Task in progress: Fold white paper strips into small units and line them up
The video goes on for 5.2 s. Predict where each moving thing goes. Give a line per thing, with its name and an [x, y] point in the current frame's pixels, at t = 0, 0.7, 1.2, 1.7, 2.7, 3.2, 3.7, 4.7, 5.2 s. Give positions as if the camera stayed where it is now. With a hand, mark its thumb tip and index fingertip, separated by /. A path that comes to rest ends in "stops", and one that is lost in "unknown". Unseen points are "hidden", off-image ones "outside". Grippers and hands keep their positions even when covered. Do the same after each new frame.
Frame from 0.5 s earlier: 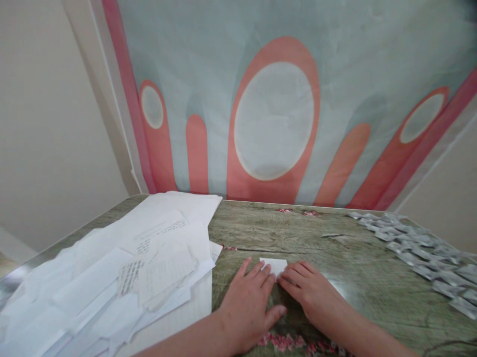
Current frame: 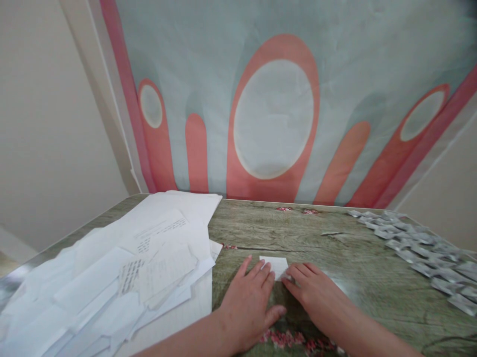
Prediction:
left hand: [289, 309]/[278, 275] [290, 315]/[280, 278] [283, 308]/[268, 277] [281, 307]/[267, 277] [282, 301]/[277, 279] stops
right hand: [293, 292]/[285, 285] [290, 292]/[281, 283] [292, 291]/[281, 284] [301, 288]/[288, 282] [286, 287]/[279, 286] [287, 278]/[286, 287] [288, 273]/[291, 283] stops

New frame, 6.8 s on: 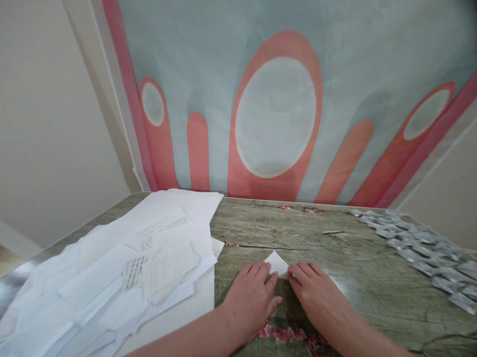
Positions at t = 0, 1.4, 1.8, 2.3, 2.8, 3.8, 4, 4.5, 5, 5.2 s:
left hand: [282, 299]/[280, 276] [279, 296]/[275, 278] [265, 285]/[274, 275] [268, 282]/[275, 278] [271, 285]/[272, 287] [270, 271]/[270, 274] [270, 271]/[270, 272] [270, 274]/[272, 267] stops
right hand: [297, 288]/[288, 285] [295, 294]/[282, 281] [292, 289]/[280, 279] [291, 292]/[279, 282] [295, 289]/[275, 278] [320, 301]/[276, 276] [318, 300]/[276, 279] [308, 308]/[276, 282] [314, 314]/[277, 282] [311, 310]/[275, 279]

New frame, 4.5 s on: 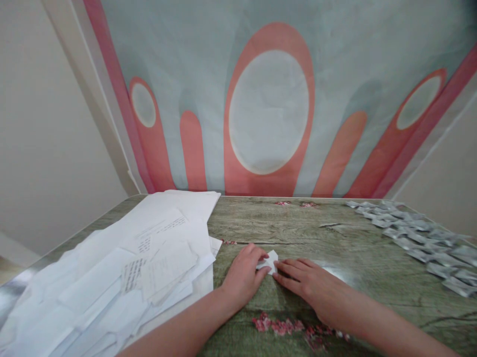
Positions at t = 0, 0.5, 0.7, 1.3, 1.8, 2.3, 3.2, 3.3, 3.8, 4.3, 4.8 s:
left hand: [268, 270]/[269, 262] [270, 271]/[272, 264] [269, 271]/[271, 265] [279, 292]/[278, 267] [273, 297]/[275, 265] [266, 286]/[264, 257] [260, 268]/[258, 261] [260, 268]/[257, 260] [260, 268]/[256, 260] [260, 270]/[257, 262] [262, 269]/[265, 259]
right hand: [306, 301]/[274, 277] [311, 306]/[275, 277] [309, 303]/[273, 274] [307, 303]/[273, 274] [304, 302]/[273, 275] [298, 297]/[273, 276] [287, 290]/[267, 278] [287, 289]/[267, 278] [283, 288]/[266, 280] stops

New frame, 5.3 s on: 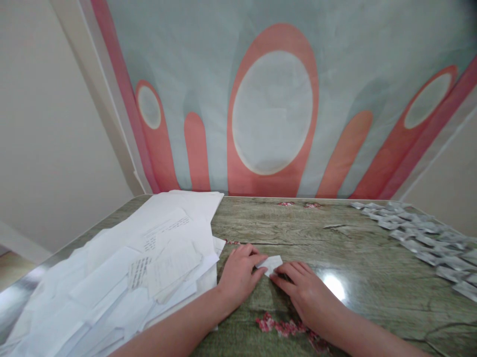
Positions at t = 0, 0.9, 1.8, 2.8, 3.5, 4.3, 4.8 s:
left hand: [266, 270]/[270, 261] [266, 271]/[275, 263] [268, 272]/[277, 267] [268, 287]/[275, 280] [271, 302]/[274, 278] [265, 298]/[269, 277] [265, 275]/[257, 263]
right hand: [285, 289]/[270, 281] [284, 289]/[267, 278] [290, 292]/[267, 278] [301, 286]/[273, 265] [301, 282]/[276, 265] [299, 282]/[275, 267] [294, 279]/[275, 271]

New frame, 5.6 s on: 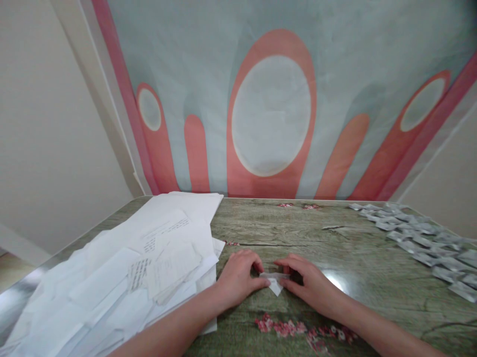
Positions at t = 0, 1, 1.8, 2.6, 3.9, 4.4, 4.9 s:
small folded white paper: [275, 281] [275, 273] [274, 269] [273, 269] [271, 264] stops
left hand: [269, 285]/[262, 274] [264, 276]/[271, 276] [269, 274]/[267, 277] [266, 269]/[262, 269] [270, 279]/[275, 272] [268, 275]/[270, 273] [272, 286]/[273, 283]
right hand: [286, 279]/[276, 270] [288, 274]/[283, 279] [286, 273]/[288, 281] [285, 269]/[288, 274] [289, 270]/[281, 264] [298, 282]/[273, 261] [299, 283]/[272, 260]

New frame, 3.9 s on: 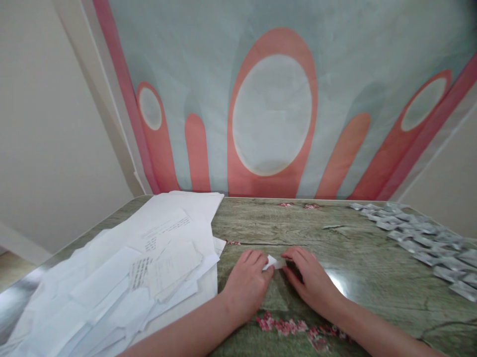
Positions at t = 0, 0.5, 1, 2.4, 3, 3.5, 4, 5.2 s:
left hand: [271, 278]/[276, 271] [269, 274]/[271, 272] [273, 284]/[274, 282] [268, 288]/[272, 278] [262, 279]/[262, 282] [263, 278]/[263, 280] [268, 276]/[268, 264] [271, 269]/[269, 271]
right hand: [289, 269]/[282, 263] [299, 281]/[274, 261] [300, 282]/[273, 259] [295, 274]/[278, 264] [297, 276]/[278, 264] [287, 269]/[279, 257] [289, 268]/[277, 259] [292, 268]/[284, 264]

